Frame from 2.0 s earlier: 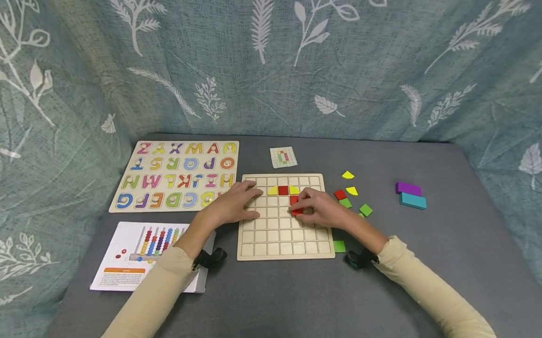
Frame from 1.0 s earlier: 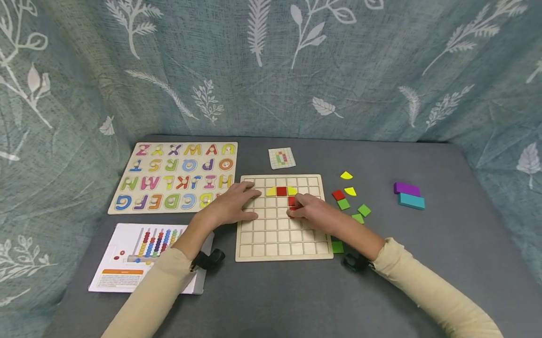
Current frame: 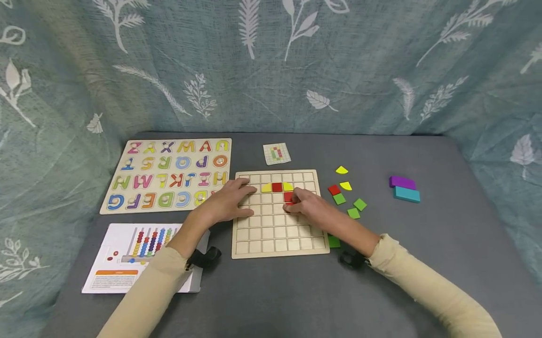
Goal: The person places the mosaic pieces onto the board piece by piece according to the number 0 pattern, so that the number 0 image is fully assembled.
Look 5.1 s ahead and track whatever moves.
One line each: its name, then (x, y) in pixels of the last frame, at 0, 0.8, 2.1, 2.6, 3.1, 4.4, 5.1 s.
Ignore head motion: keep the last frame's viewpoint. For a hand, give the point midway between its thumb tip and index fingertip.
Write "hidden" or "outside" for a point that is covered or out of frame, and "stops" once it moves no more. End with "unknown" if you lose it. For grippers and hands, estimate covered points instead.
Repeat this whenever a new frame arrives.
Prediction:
red square tile: (334, 190) (334, 190) (335, 190) (334, 190) (330, 191) (290, 211) (295, 219)
right hand: (276, 212) (310, 189) (316, 192) (316, 193) (310, 194) (275, 213) (280, 221)

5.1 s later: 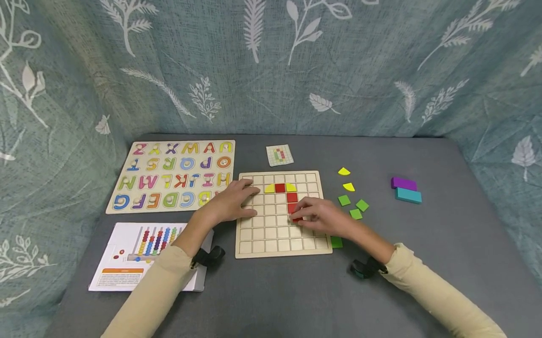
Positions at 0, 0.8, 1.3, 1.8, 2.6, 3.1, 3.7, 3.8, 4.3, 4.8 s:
right hand: (282, 221) (279, 225) (280, 222) (280, 221) (315, 193) (332, 185) (330, 184) (330, 184) (327, 187) (327, 188)

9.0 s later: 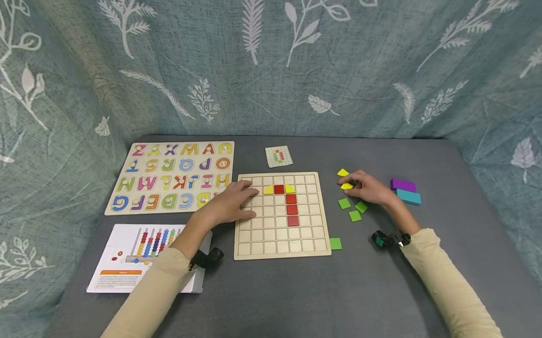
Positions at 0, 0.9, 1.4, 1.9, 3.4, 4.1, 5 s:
yellow quarter-circle tile: (346, 186) (345, 186) (345, 186) (345, 186) (332, 189) hidden (290, 232)
right hand: (330, 188) (331, 186) (332, 186) (331, 187) (317, 191) (280, 237) (280, 237)

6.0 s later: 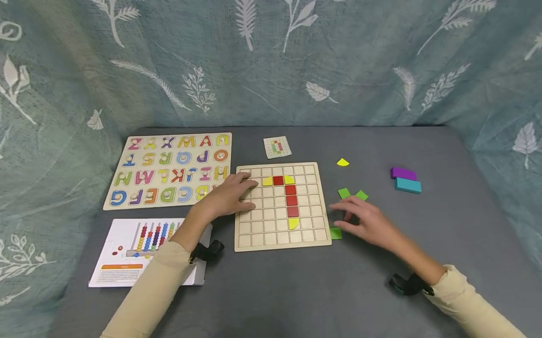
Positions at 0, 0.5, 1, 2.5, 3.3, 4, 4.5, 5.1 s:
green square tile: (336, 233) (336, 233) (337, 232) (284, 220) (284, 225) stops
right hand: (320, 218) (330, 227) (323, 232) (271, 222) (269, 226) (269, 226) (304, 175) (324, 163)

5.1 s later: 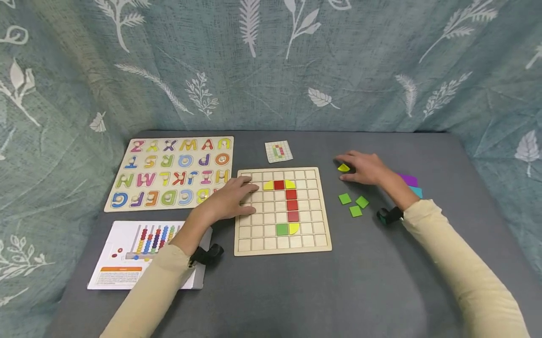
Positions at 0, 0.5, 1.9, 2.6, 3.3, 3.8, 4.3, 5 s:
yellow quarter-circle tile: (343, 168) (343, 168) (343, 168) (343, 168) (342, 169) (341, 169) (338, 170) (269, 223)
right hand: (325, 168) (325, 169) (327, 167) (326, 168) (326, 170) (325, 171) (321, 171) (256, 225)

